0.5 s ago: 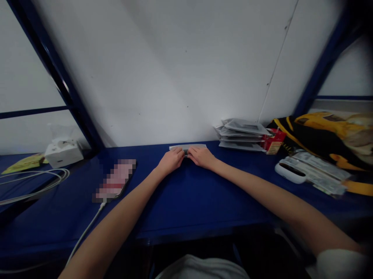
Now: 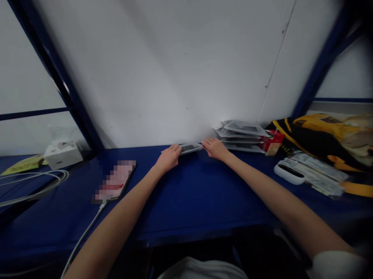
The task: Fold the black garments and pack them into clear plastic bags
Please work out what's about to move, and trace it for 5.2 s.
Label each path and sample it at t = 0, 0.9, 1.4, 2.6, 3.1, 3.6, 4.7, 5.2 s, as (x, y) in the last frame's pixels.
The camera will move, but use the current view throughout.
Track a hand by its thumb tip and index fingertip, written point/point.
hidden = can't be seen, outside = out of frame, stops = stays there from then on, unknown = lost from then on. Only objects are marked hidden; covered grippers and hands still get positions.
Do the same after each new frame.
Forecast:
clear plastic bag: (189, 148) (188, 152) (199, 138) (237, 121) (204, 131) (193, 146) (188, 147) (187, 151)
black garment: (189, 148) (191, 153) (199, 138) (238, 121) (204, 131) (193, 147) (188, 148) (188, 151)
left hand: (177, 154)/(180, 155) (185, 162)/(186, 162) (184, 161)/(191, 156) (182, 161)/(183, 161) (182, 157)/(184, 154) (181, 159)/(185, 154) (182, 150)/(180, 152) (181, 157)/(180, 157)
right hand: (204, 148)/(204, 147) (201, 156)/(197, 152) (211, 142)/(205, 135) (251, 129)/(252, 123) (217, 137)/(211, 130) (206, 151)/(209, 145) (196, 146)/(195, 146) (198, 155)/(198, 150)

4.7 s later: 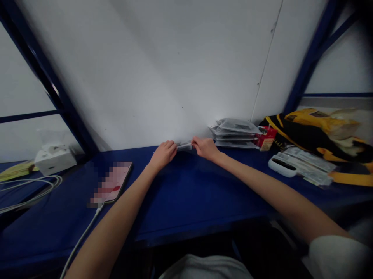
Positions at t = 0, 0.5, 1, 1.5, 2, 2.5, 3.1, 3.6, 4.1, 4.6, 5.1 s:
clear plastic bag: (184, 146) (183, 150) (187, 147) (185, 149) (184, 149) (183, 147) (184, 147) (172, 149) (168, 149) (165, 151) (158, 149)
black garment: (184, 146) (184, 150) (188, 147) (185, 149) (185, 150) (189, 152) (187, 158) (195, 175) (200, 173) (204, 171) (203, 169)
left hand: (178, 149)/(176, 151) (178, 156)/(177, 156) (170, 153)/(172, 153) (174, 155)/(172, 155) (175, 157)/(174, 156) (177, 161)/(180, 160) (170, 161)/(176, 159) (157, 155)/(156, 158) (153, 155)/(153, 154) (172, 158)/(173, 154) (171, 153)/(169, 154)
right hand: (192, 145)/(192, 145) (194, 154)/(194, 148) (200, 147)/(201, 147) (198, 150)/(197, 150) (193, 155)/(195, 155) (192, 157)/(189, 147) (199, 157)/(194, 157) (206, 163)/(198, 168) (215, 166)/(204, 169) (219, 164)/(209, 167) (205, 157)/(199, 156)

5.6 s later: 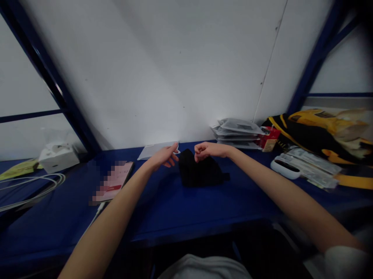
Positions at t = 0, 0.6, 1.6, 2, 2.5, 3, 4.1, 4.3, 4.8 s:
black garment: (200, 170) (190, 170) (190, 174) (193, 171) (194, 170) (193, 171) (199, 185) stops
left hand: (178, 145)/(178, 154) (159, 166)/(160, 157) (152, 164)/(155, 166) (171, 165)/(179, 163) (183, 164)/(182, 157) (168, 171)/(166, 171) (185, 208)/(174, 214) (175, 198)/(165, 208) (187, 165)/(187, 156)
right hand: (197, 158)/(199, 154) (211, 175)/(204, 165) (223, 169)/(221, 166) (214, 148)/(214, 148) (207, 157)/(210, 155) (215, 175)/(218, 166) (212, 180)/(216, 177) (211, 179)/(216, 175) (233, 130)/(232, 124)

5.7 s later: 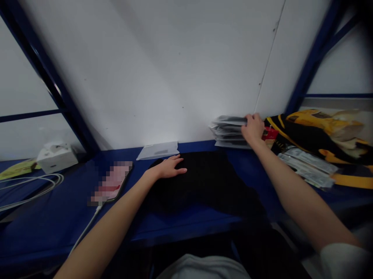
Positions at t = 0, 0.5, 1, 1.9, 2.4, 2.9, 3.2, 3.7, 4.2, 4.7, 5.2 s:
clear plastic bag: (231, 121) (187, 140) (185, 150) (186, 146) (190, 143) (184, 150) (187, 151) (194, 146) (187, 151) (172, 127) (162, 147)
black garment: (232, 122) (188, 140) (185, 150) (187, 146) (191, 144) (186, 153) (188, 148) (195, 154) (192, 136) (214, 127) (201, 139)
left hand: (187, 171)/(183, 159) (176, 148)/(175, 135) (170, 142)/(170, 145) (172, 137)/(172, 141) (163, 141)/(164, 142) (176, 146)/(175, 147) (178, 147)/(178, 147) (191, 155)/(188, 151) (175, 150)/(178, 144) (155, 136)/(155, 128) (152, 153)/(154, 140)
right hand: (245, 124)/(245, 119) (202, 139)/(197, 135) (199, 136)/(198, 137) (203, 130)/(203, 133) (210, 129)/(211, 130) (191, 147)/(194, 149) (193, 145)/(193, 145) (195, 157)/(194, 152) (197, 140)/(196, 132) (217, 121)/(220, 129) (207, 131)/(206, 133)

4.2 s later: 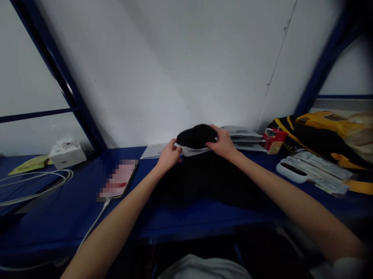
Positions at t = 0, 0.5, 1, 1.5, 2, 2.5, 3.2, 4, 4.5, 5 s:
clear plastic bag: (192, 151) (178, 127) (167, 147) (163, 147) stops
black garment: (197, 136) (220, 127) (207, 139) (201, 140) (197, 161) (197, 164) (201, 154) (205, 167) (205, 165) (204, 175)
left hand: (180, 149)/(182, 144) (160, 135)/(161, 128) (157, 152)/(159, 139) (169, 156)/(167, 149) (187, 144)/(191, 147) (189, 153)/(184, 154) unknown
right hand: (202, 140)/(201, 132) (223, 121)/(227, 129) (213, 132)/(212, 133) (209, 138)/(206, 136) (210, 144)/(202, 138) (213, 178)/(219, 175) (226, 145)/(219, 142) (227, 173)/(217, 167) (240, 162)/(236, 162) (235, 162)/(230, 158)

